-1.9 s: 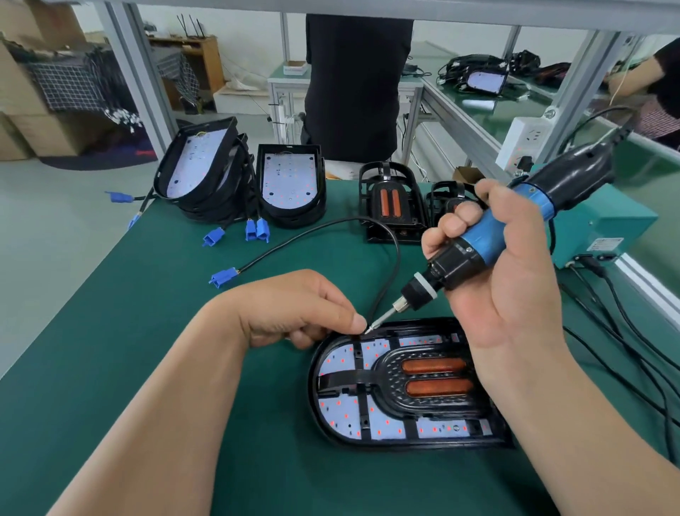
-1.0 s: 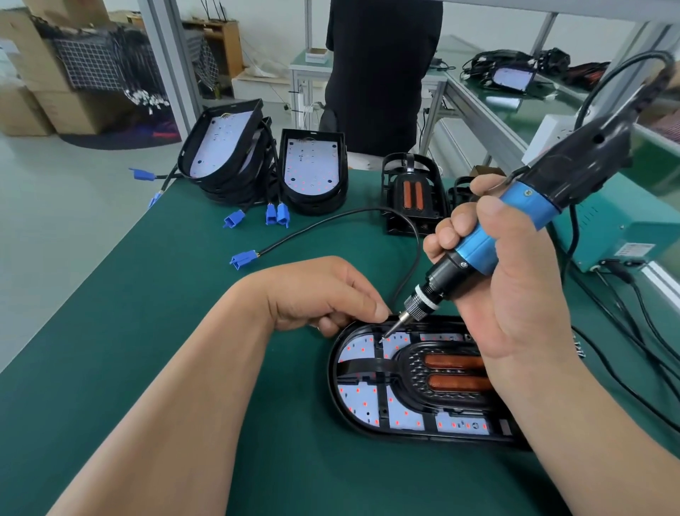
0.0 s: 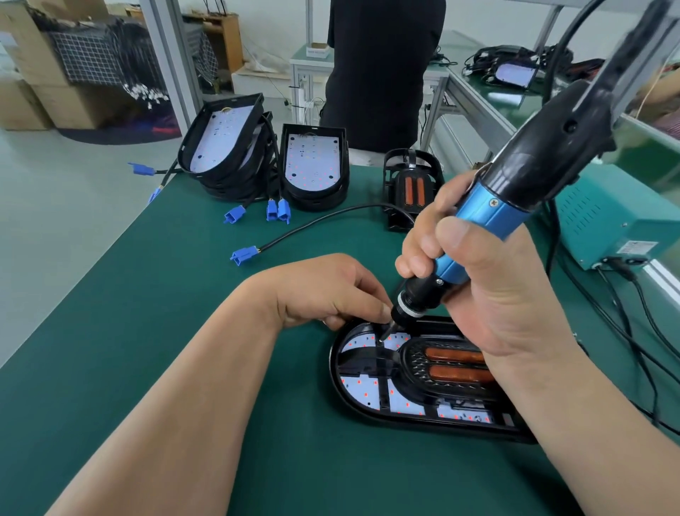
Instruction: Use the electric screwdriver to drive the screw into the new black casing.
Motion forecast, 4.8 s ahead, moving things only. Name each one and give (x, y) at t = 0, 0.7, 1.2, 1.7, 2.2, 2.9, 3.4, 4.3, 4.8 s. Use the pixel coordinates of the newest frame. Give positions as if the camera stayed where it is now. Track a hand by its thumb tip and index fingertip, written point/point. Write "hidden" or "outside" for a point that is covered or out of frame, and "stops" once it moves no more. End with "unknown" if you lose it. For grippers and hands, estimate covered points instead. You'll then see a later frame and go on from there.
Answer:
blue and black electric screwdriver: (494, 210) (546, 218) (558, 219) (553, 221) (541, 218) (539, 222) (558, 219) (518, 226) (520, 225)
black casing with LED board and orange reflectors: (429, 375) (430, 389) (430, 389) (430, 389) (430, 389) (430, 389) (430, 389) (424, 347) (425, 350)
left hand: (385, 317)/(385, 326) (381, 286)/(402, 288) (397, 286)/(415, 283) (398, 288)/(415, 283) (397, 288)/(411, 282) (401, 285)/(416, 279) (393, 311)/(394, 318) (390, 302)/(389, 307) (391, 302)/(392, 305)
right hand: (432, 229)/(442, 208) (527, 187)/(527, 167) (550, 185)/(554, 176) (544, 185)/(547, 177) (532, 176)/(528, 185) (539, 184)/(528, 197) (546, 181)/(544, 189) (477, 223)/(473, 201) (472, 229)/(467, 204)

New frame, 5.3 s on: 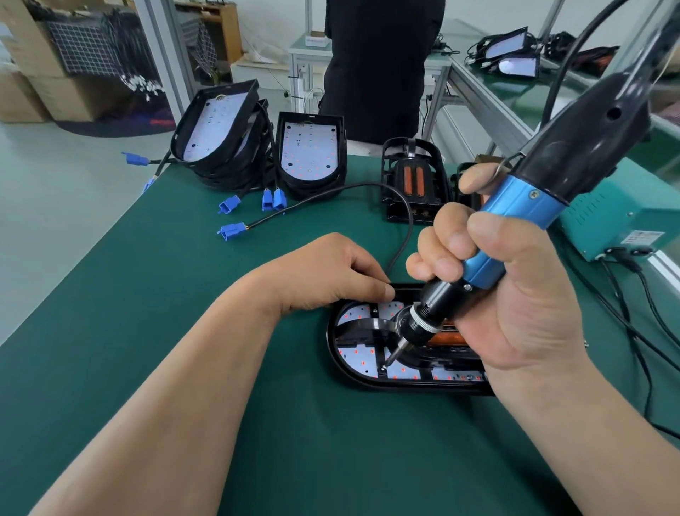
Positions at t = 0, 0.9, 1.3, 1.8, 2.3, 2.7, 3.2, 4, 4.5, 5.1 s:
blue and black electric screwdriver: (518, 213) (537, 217) (571, 214) (568, 212) (553, 213) (552, 213) (542, 213) (551, 217) (663, 201) (653, 198)
left hand: (390, 294)/(388, 298) (363, 259)/(381, 271) (384, 243)/(386, 261) (392, 267)/(395, 263) (393, 274)/(411, 272) (392, 276)/(410, 271) (395, 271)/(409, 261) (397, 250)/(410, 259) (410, 290)/(408, 288) (411, 286)/(408, 289)
right hand: (457, 228)/(460, 193) (511, 190)/(510, 176) (554, 178)/(562, 167) (560, 171)/(563, 171) (544, 173)/(554, 176) (543, 174)/(553, 177) (548, 172)/(535, 185) (559, 176)/(544, 190) (656, 158)/(657, 167) (617, 172)/(627, 159)

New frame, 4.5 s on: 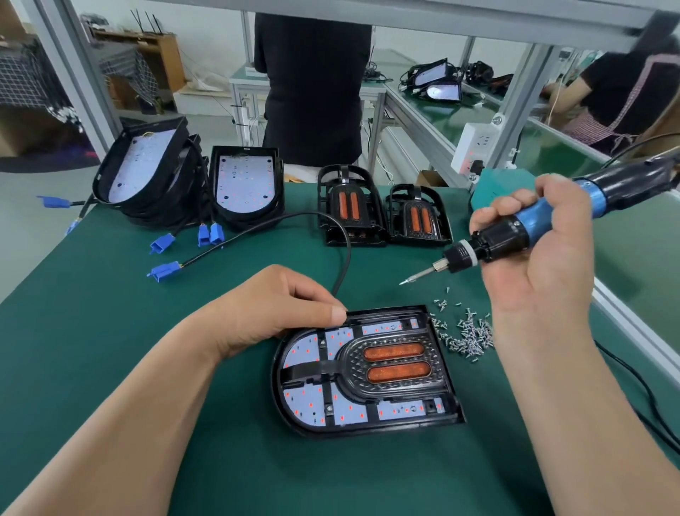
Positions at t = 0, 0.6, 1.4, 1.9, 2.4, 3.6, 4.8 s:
blue and black electric screwdriver: (542, 216) (530, 216) (509, 210) (502, 204) (536, 219) (500, 231) (479, 232)
black casing with LED board and orange reflectors: (367, 369) (367, 365) (369, 364) (368, 362) (370, 370) (370, 386) (370, 386)
left hand: (342, 317)/(344, 313) (343, 311)/(344, 313) (344, 319)/(336, 328) (348, 319)/(337, 329) (338, 297)/(339, 311) (336, 285)/(346, 283) (344, 303)/(355, 291)
right hand: (531, 180)/(534, 188) (502, 195)/(507, 184) (460, 206)/(464, 188) (453, 209)/(468, 198) (506, 195)/(512, 177) (487, 197)/(488, 189) (472, 197)/(472, 200)

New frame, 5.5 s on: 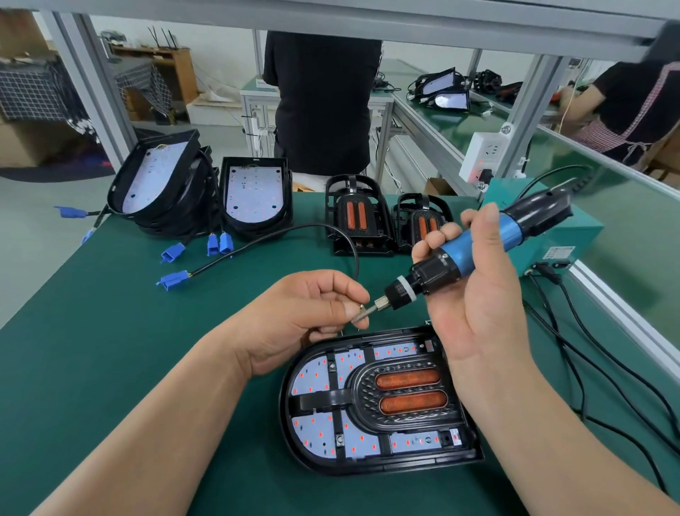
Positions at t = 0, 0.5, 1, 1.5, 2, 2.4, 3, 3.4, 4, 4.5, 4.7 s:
blue and black electric screwdriver: (473, 247) (493, 242) (485, 247) (480, 245) (478, 251) (508, 254) (542, 268) (558, 259) (553, 256) (549, 264) (545, 260)
black casing with LED board and orange reflectors: (378, 399) (378, 399) (378, 399) (378, 399) (378, 399) (376, 401) (369, 385) (352, 368) stops
left hand: (355, 315)/(364, 304) (351, 310)/(361, 301) (353, 314)/(358, 305) (351, 313)/(354, 302) (349, 304)/(362, 297) (363, 326)/(362, 334) (362, 327)/(354, 336) (343, 315)/(337, 325) (345, 314)/(335, 323) (349, 313)/(344, 321) (350, 315)/(343, 323)
right hand: (482, 209)/(464, 219) (504, 205)/(486, 216) (495, 209)/(481, 219) (473, 215)/(471, 224) (476, 221)/(468, 231) (501, 220)/(496, 228) (528, 230)/(524, 235) (532, 238)/(523, 222) (517, 250)/(508, 227) (507, 263)/(490, 244) (493, 270)/(481, 250)

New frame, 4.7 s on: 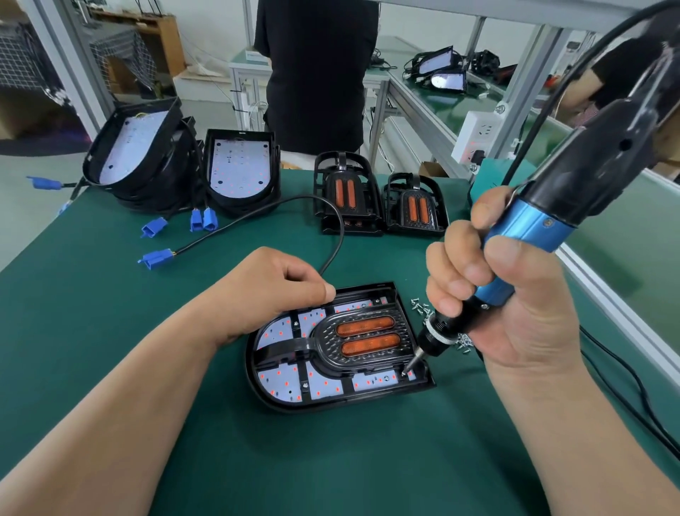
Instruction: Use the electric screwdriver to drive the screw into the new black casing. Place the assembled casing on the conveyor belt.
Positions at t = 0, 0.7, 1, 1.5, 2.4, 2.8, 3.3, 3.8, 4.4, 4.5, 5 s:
blue and black electric screwdriver: (528, 229) (586, 223) (624, 232) (541, 255) (520, 277) (526, 278) stops
black casing with LED board and orange reflectors: (338, 346) (337, 345) (336, 343) (333, 345) (338, 346) (339, 350) (342, 345) (333, 276) (327, 267) (324, 255) (329, 222)
left hand: (334, 291)/(328, 300) (332, 290)/(325, 301) (333, 291)/(323, 301) (334, 290)/(325, 299) (341, 303)/(334, 299) (342, 302)/(306, 321) (330, 302)/(303, 314) (295, 260)/(308, 253) (290, 255)/(270, 263) (283, 248)/(264, 259) (304, 232)/(295, 246)
right hand: (476, 242)/(466, 223) (638, 180)/(560, 195) (632, 207)/(610, 218) (522, 266)/(533, 268) (509, 254)/(521, 247) (373, 242)/(369, 230) (352, 212)/(342, 186) (426, 235)/(398, 223) (390, 212)/(380, 200) (371, 217)/(359, 207) (338, 252)/(339, 220)

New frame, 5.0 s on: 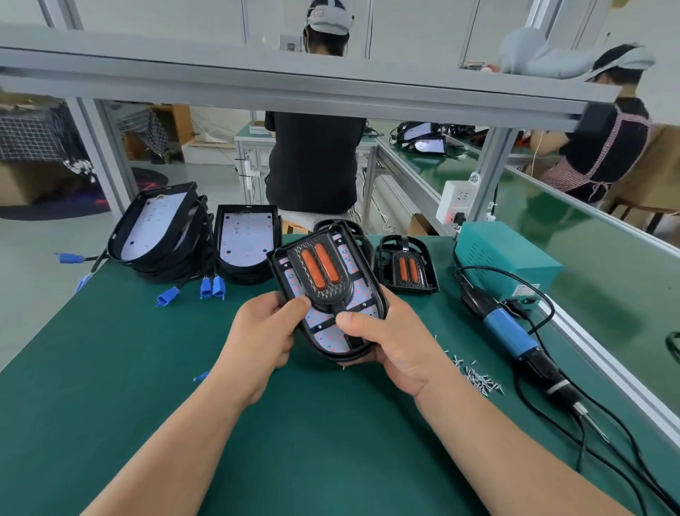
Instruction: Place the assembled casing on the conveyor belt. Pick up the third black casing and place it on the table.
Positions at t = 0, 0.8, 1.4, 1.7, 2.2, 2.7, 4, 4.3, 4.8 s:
black casing with LED board and orange reflectors: (327, 290) (613, 182) outside outside outside outside (636, 322) (636, 322) hidden
left hand: (306, 301)/(298, 313) (317, 314)/(320, 327) (320, 314)/(323, 331) (317, 316)/(321, 327) (317, 317)/(320, 329) (317, 321)/(323, 333) (307, 318)/(314, 328) (292, 310)/(301, 314) (255, 298)/(252, 308)
right hand: (336, 319)/(336, 288) (550, 241)/(555, 205) outside outside outside (676, 348)/outside (502, 282)/(493, 265) (382, 288)/(372, 276) (244, 254)/(240, 257)

